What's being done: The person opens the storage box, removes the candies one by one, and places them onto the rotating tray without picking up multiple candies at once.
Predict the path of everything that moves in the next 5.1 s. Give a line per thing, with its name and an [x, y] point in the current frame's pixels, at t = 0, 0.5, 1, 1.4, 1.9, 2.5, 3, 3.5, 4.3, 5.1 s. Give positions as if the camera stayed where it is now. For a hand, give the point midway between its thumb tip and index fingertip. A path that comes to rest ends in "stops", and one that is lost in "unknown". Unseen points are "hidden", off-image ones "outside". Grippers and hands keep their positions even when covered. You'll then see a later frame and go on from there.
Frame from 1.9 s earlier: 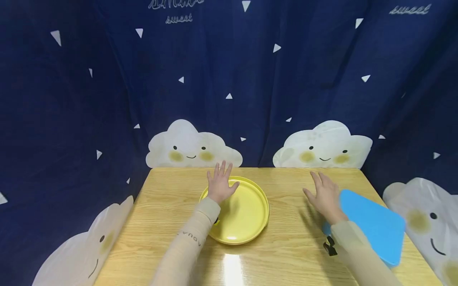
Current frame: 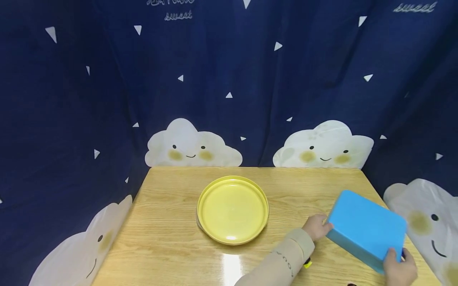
blue square storage box: [364, 235] [365, 235] [363, 235] [357, 233] [343, 227] [321, 220] [313, 220] [307, 222] [303, 225] [304, 225]
blue square lid: [367, 225] [368, 225] [366, 224] [359, 223] [345, 217] [323, 210] [314, 211] [308, 213] [305, 217] [305, 218]
left hand: [332, 220] [335, 224] [334, 223] [328, 221] [316, 219] [298, 218] [291, 222] [287, 225] [284, 230] [281, 220]
right hand: [403, 252] [402, 251] [401, 250] [395, 245] [378, 234] [354, 221] [345, 219] [339, 219] [336, 222] [332, 216]

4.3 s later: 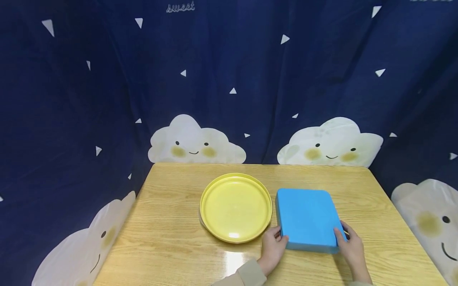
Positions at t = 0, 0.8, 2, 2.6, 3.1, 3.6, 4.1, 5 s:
left hand: [287, 230] [285, 219] [282, 206] [282, 207] [282, 207] [282, 205] stops
right hand: [342, 223] [338, 216] [332, 206] [333, 207] [333, 208] [334, 206] stops

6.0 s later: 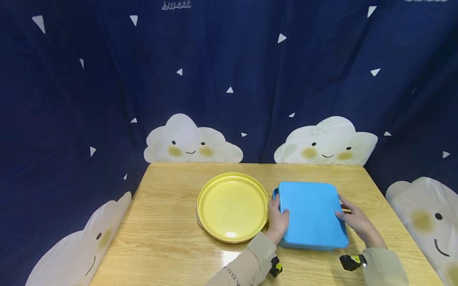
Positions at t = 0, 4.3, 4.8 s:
blue square lid: [313, 214] [371, 247] [372, 247]
left hand: [284, 202] [357, 266] unknown

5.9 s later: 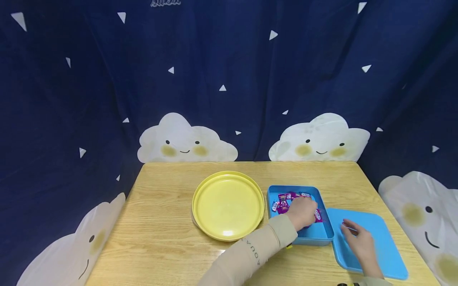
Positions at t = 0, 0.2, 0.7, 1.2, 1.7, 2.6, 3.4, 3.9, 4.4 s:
purple wrapped candy: [283, 197] [283, 197] hidden hidden hidden [294, 197] [260, 176] [234, 177] [230, 180]
left hand: [314, 215] [307, 209] [293, 204] [289, 206] [289, 206] [296, 197] [259, 184] [234, 185] unknown
right hand: [345, 221] [338, 221] [334, 224] stops

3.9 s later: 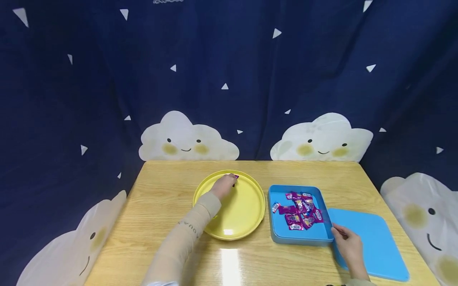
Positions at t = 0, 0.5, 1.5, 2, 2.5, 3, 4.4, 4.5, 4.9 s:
purple wrapped candy: [235, 176] [231, 179] [225, 183] stops

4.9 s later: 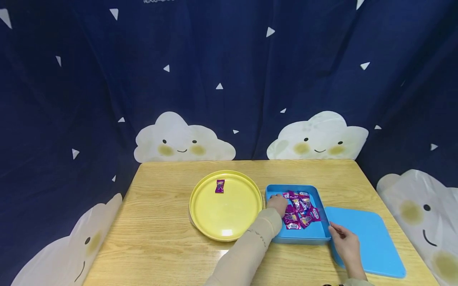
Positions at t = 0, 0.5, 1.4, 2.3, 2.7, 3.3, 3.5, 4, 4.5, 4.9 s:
left hand: [285, 205] [289, 191] [249, 174] [233, 184] [232, 185] [237, 180] [248, 173] [281, 180] [294, 202] [288, 211]

